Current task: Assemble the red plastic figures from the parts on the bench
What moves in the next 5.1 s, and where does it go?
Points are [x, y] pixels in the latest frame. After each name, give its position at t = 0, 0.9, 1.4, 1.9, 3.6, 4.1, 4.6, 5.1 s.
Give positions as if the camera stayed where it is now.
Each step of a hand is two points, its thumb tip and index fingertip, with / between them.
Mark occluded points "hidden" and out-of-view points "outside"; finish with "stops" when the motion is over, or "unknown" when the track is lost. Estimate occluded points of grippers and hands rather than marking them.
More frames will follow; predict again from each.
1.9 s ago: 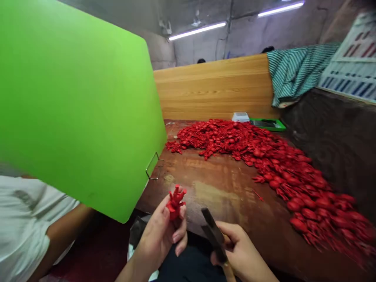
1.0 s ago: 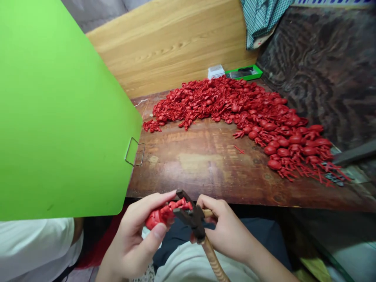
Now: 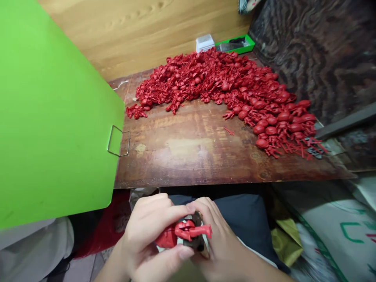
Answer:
red plastic figure: [179, 233] [183, 236] [171, 238] [159, 240] [177, 218] [182, 220] [186, 215] [190, 218]
pliers with tan handles: [198, 233] [200, 236] [200, 242] [212, 245] [210, 229] [202, 237] [201, 239] [203, 245]
left hand: [189, 251]/[197, 213] [199, 278]/[183, 221] unknown
right hand: [188, 247]/[186, 215] [207, 254]/[199, 229] [210, 258]/[196, 228] [210, 254]/[201, 224] [224, 254]/[206, 222] [217, 262]/[194, 225] [206, 268]/[191, 236] [209, 279]/[190, 240]

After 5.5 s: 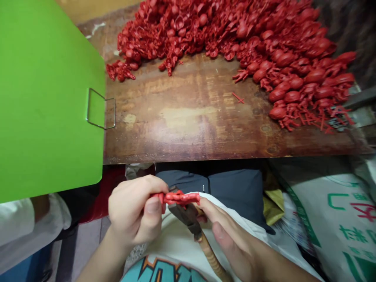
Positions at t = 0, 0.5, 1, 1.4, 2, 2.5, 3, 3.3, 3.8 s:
red plastic figure: [175, 198] [153, 173] [166, 177] [179, 190] [184, 214] [171, 204] [169, 190] [175, 180] [161, 164]
pliers with tan handles: [191, 218] [195, 205] [192, 199] [190, 207] [198, 228] [192, 214] [187, 201] [189, 193] [207, 177]
left hand: [163, 199]/[170, 200] [157, 178]/[156, 166] [167, 187]/[169, 163] [182, 200]/[179, 187] [225, 260]/[215, 198] [205, 222]/[194, 189] [191, 199]/[186, 177] [184, 193]/[174, 175] [149, 155]/[152, 180]
right hand: [201, 230]/[183, 215] [181, 243]/[188, 202] [191, 221]/[187, 201] [192, 241]/[181, 195] [190, 253]/[185, 215] [186, 234]/[181, 196] [187, 207]/[186, 197] [185, 201]/[183, 180] [199, 185]/[196, 195]

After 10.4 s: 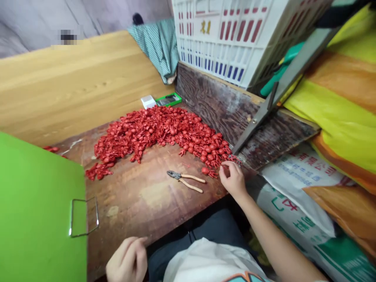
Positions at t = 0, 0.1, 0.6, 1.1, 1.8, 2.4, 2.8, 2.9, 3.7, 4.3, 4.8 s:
red plastic figure half: hidden hidden hidden hidden [126, 165] [122, 166] [131, 160] [136, 156] [138, 154] stops
red plastic figure half: hidden hidden hidden hidden [158, 139] [145, 145] [146, 140] [144, 141] [140, 152] stops
left hand: [143, 241]/[147, 244] [146, 231]/[148, 239] [123, 165]/[126, 167] [135, 161]/[134, 159] [120, 161]/[123, 163] [118, 162]/[121, 164] [130, 156]/[132, 157] [131, 152]/[134, 153] [136, 152]/[136, 151] stops
right hand: [221, 168]/[219, 164] [213, 156]/[211, 155] [197, 145]/[196, 142] [184, 142]/[186, 140] [153, 137]/[156, 137] [144, 144]/[144, 141] [146, 139]/[146, 136] [143, 141]/[143, 139] [138, 153]/[138, 149] stops

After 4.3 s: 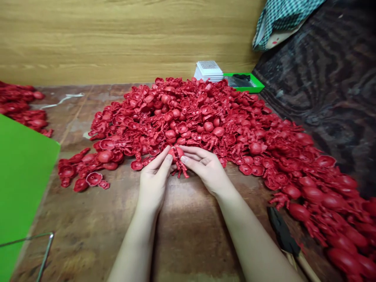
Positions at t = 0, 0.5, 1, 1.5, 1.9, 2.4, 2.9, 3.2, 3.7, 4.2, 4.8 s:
red plastic figure half: [173, 158] [178, 158] [178, 158] [173, 157] [175, 155] [177, 156] [175, 155] [177, 155] [179, 155] stops
red plastic figure half: [180, 157] [185, 158] [185, 157] [177, 154] [179, 152] [181, 151] [180, 151] [180, 150] [182, 150] [185, 152] [188, 152]
left hand: [175, 154]/[171, 145] [175, 156]/[174, 146] [179, 156]/[174, 145] [172, 155]/[169, 148] [173, 154]/[169, 145] [175, 154]/[173, 148] [175, 153]/[175, 147] [177, 152]/[177, 147] [177, 155]/[173, 142] [179, 156]/[175, 142] [184, 160]/[177, 146]

